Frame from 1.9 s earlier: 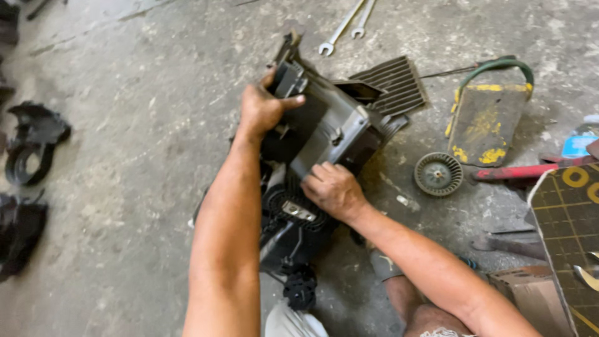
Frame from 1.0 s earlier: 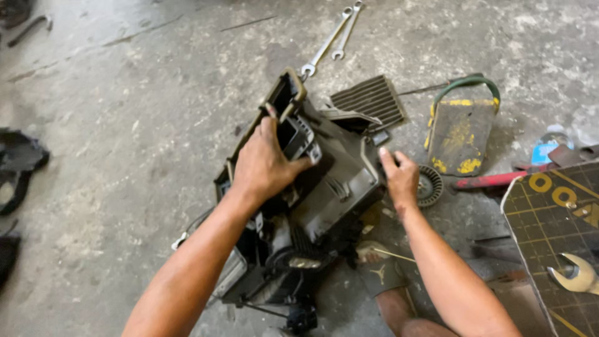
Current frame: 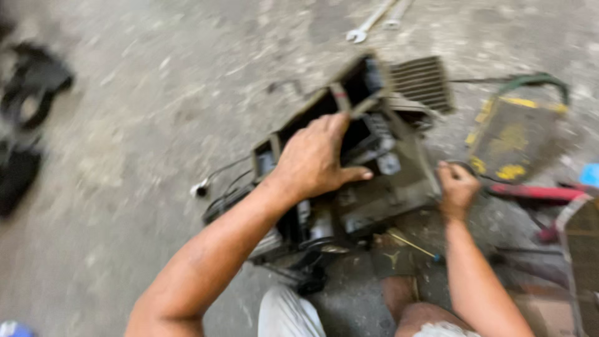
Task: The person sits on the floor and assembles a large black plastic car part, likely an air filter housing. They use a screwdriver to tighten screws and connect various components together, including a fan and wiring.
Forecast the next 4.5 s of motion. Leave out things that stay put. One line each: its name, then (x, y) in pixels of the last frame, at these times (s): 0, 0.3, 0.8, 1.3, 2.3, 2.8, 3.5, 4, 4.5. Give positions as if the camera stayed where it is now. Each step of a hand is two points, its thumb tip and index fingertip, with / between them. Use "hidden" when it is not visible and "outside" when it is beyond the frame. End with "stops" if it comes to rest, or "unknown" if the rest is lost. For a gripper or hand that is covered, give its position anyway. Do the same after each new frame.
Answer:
large black plastic car HVAC housing: (332, 178) (345, 182) (322, 168) (308, 204) (347, 213) (317, 183) (340, 218) (337, 221) (336, 226)
left hand: (348, 164)/(327, 111) (273, 162)/(259, 155) (247, 215)/(246, 214) (280, 246)/(272, 235) (292, 265)/(285, 237) (275, 246)/(266, 225) (301, 279)/(299, 259) (310, 283)/(307, 255) (317, 276)/(309, 245)
right hand: (444, 164)/(443, 173) (459, 173)/(448, 175) (417, 133)/(415, 136) (354, 128)/(359, 111) (398, 229)/(390, 184) (379, 214)/(369, 188) (411, 282)/(402, 255) (367, 198)/(370, 190) (327, 135)/(331, 131)

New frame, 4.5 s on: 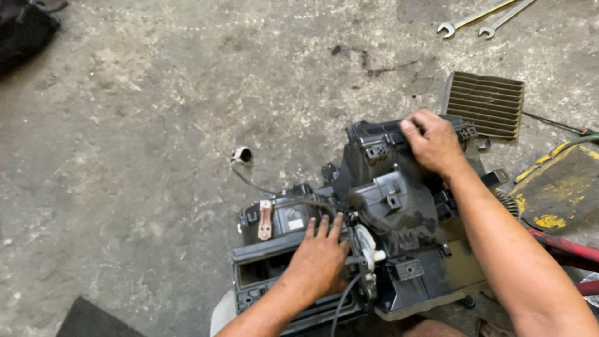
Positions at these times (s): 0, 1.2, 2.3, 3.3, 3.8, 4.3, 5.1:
large black plastic car HVAC housing: (379, 225) (381, 224) (380, 223) (394, 230) stops
left hand: (343, 269)/(343, 234) (400, 151)/(377, 147) (401, 148)/(379, 144) (394, 151)/(384, 149) (408, 148)/(385, 147) (409, 147)/(385, 147) (408, 144)/(389, 144)
right hand: (403, 126)/(406, 125) (405, 142)/(401, 129) (406, 143)/(403, 131) (447, 145)/(458, 120) (442, 142)/(464, 136) (441, 141)/(462, 136) (441, 137)/(459, 134)

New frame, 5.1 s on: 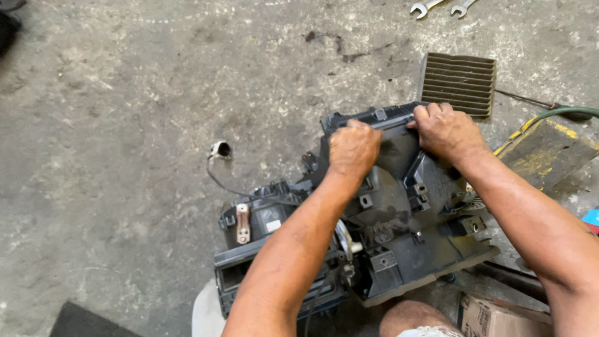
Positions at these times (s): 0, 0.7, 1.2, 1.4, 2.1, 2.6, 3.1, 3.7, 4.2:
large black plastic car HVAC housing: (370, 213) (346, 211) (308, 206) (305, 202) (294, 207) (311, 202) (337, 200) (341, 199) (342, 203)
blue-handled screwdriver: hidden hidden hidden hidden hidden hidden (393, 128) (418, 158) (443, 187)
left hand: (378, 131)/(361, 132) (313, 188)/(295, 177) (255, 253)/(242, 233) (257, 252)/(245, 234) (259, 257)/(246, 241) (292, 290)/(280, 260) (303, 284)/(301, 275) (300, 272)/(299, 263) (307, 283)/(295, 261)
right hand: (410, 123)/(427, 119) (540, 230)/(523, 218) (442, 282)/(431, 276) (442, 276)/(431, 271) (495, 243)/(484, 239) (453, 169)/(450, 168) (400, 165)/(402, 160) (427, 195)/(435, 183) (422, 212)/(414, 207)

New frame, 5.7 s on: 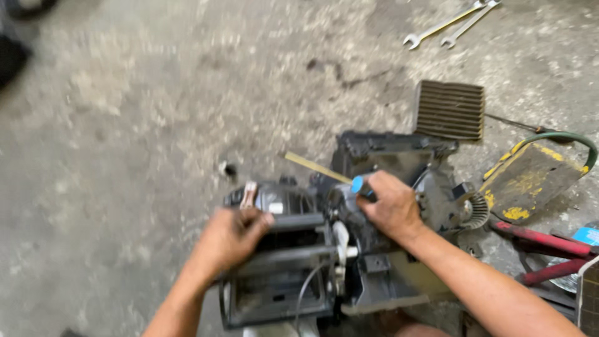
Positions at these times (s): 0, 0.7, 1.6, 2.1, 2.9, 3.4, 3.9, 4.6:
large black plastic car HVAC housing: (351, 229) (365, 238) (360, 245) (362, 243) (352, 230) (346, 248) (355, 227) (366, 214)
blue-handled screwdriver: (339, 177) (325, 176) (323, 179) (325, 178) (419, 122) (416, 135) (412, 130) (460, 152)
folded yellow banknote: hidden hidden hidden hidden hidden hidden (321, 212) (289, 127)
left hand: (276, 211)/(269, 214) (377, 152)/(366, 151) (362, 157)/(361, 150) (377, 155)/(369, 153) (413, 155)/(404, 151) (405, 166)/(403, 164) (378, 161)/(382, 148) (273, 167)/(275, 124)
right hand: (359, 192)/(368, 182) (350, 203)/(360, 191) (350, 204)/(359, 197) (350, 204)/(360, 199) (420, 146)/(432, 143) (423, 163)/(432, 159) (422, 152)/(431, 142) (469, 180)/(477, 164)

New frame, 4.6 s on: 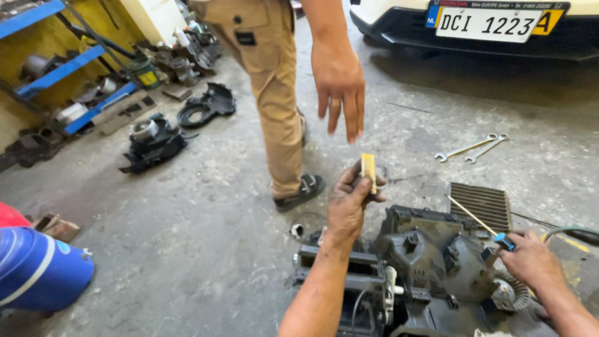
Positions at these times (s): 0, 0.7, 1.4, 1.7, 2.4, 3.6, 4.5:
large black plastic car HVAC housing: (412, 276) (396, 273) (399, 270) (393, 271) (396, 274) (393, 260) (390, 261)
blue-handled screwdriver: (485, 227) (454, 181) (432, 198) (423, 205) (426, 203) (429, 219) (415, 225)
left hand: (362, 187)/(363, 170) outside outside outside outside (368, 244)/(362, 235) (366, 247)/(358, 236)
right hand: (496, 248)/(502, 238) (450, 209)/(461, 205) (441, 229)/(451, 223) (437, 232)/(444, 222) (435, 229)/(442, 219) (439, 242)/(446, 228) (432, 247)/(432, 235)

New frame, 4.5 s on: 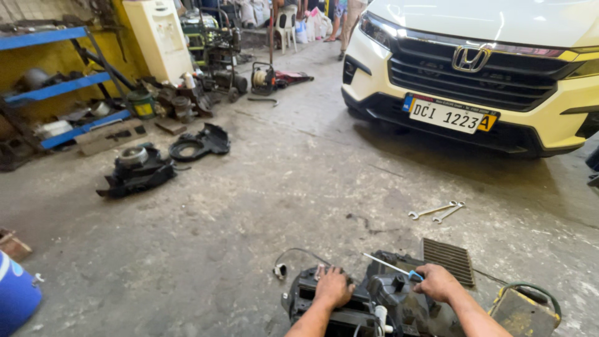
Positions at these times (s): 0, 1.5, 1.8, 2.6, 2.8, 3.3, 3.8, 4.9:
blue-handled screwdriver: (398, 269) (390, 272) (388, 273) (385, 275) (385, 275) (382, 275) stops
right hand: (412, 289)/(412, 279) (408, 294)/(409, 285) (407, 293)/(406, 284) (404, 295)/(403, 283) stops

